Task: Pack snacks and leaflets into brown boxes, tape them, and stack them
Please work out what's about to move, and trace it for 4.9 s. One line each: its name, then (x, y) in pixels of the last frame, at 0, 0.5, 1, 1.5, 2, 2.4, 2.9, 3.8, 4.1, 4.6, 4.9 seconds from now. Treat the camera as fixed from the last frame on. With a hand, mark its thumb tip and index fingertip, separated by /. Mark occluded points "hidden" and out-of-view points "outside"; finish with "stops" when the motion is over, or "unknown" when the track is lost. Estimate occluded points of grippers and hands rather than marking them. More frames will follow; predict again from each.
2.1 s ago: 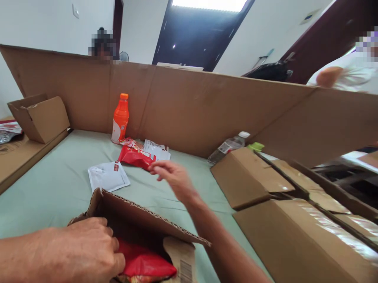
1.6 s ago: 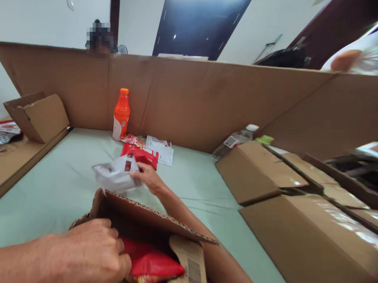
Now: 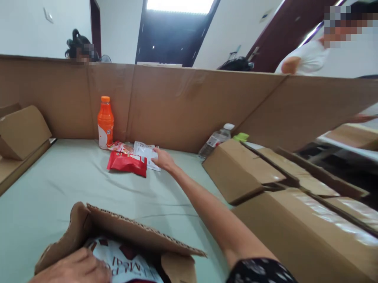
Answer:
small brown cardboard box with tape strip: hidden (123, 247) outside outside (131, 275) (134, 276) (141, 273) (140, 233) (182, 194) (208, 162) (209, 169)
white pouch with brown print: (149, 156) (156, 163) (143, 189) (107, 258) outside hidden hidden hidden hidden hidden hidden

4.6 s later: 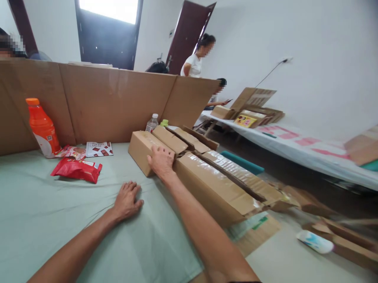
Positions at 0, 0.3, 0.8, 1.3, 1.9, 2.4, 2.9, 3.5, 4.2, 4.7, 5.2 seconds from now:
small brown cardboard box with tape strip: (146, 152) (146, 160) stops
small brown cardboard box with notched flap: outside outside outside outside (8, 282) (7, 280) (5, 279) outside outside outside outside
red snack bag: (77, 170) (77, 170) (77, 170) (77, 170) (73, 175) (83, 178) (104, 202) (44, 177) outside outside outside
small pink and red snack packet: (71, 153) (71, 153) (71, 153) (71, 153) (71, 153) (71, 153) (71, 153) (71, 153) (71, 153) (71, 161) (81, 156)
left hand: (144, 201)/(142, 190) (136, 233)/(137, 217) outside outside outside unknown
right hand: (150, 157)/(153, 150) (128, 184)/(127, 174) (93, 193)/(94, 183) (95, 191)/(94, 183) (85, 184)/(89, 177) (80, 179)/(83, 174) (89, 203)/(96, 201) outside/(18, 221) outside (70, 166)/(71, 161) (72, 161)/(74, 162)

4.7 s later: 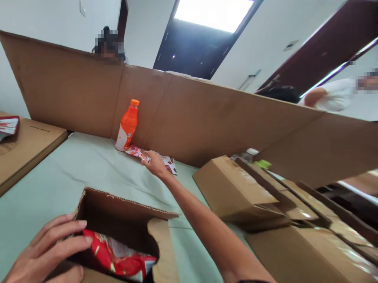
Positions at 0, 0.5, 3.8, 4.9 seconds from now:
small brown cardboard box with notched flap: (126, 261) (131, 254) hidden (123, 271)
white pouch with chocolate pictures: (168, 164) hidden (178, 198) outside
small pink and red snack packet: (137, 153) (153, 155) (119, 247) (119, 247)
right hand: (141, 158)/(141, 154) (153, 157)/(152, 157) (180, 212)/(179, 213) (246, 278)/(243, 280)

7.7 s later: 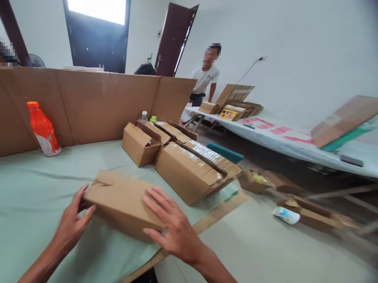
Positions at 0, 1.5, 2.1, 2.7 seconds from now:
small brown cardboard box with notched flap: (123, 204) (141, 170) hidden hidden
right hand: (144, 226)/(141, 199) (72, 215)/(68, 206) outside outside

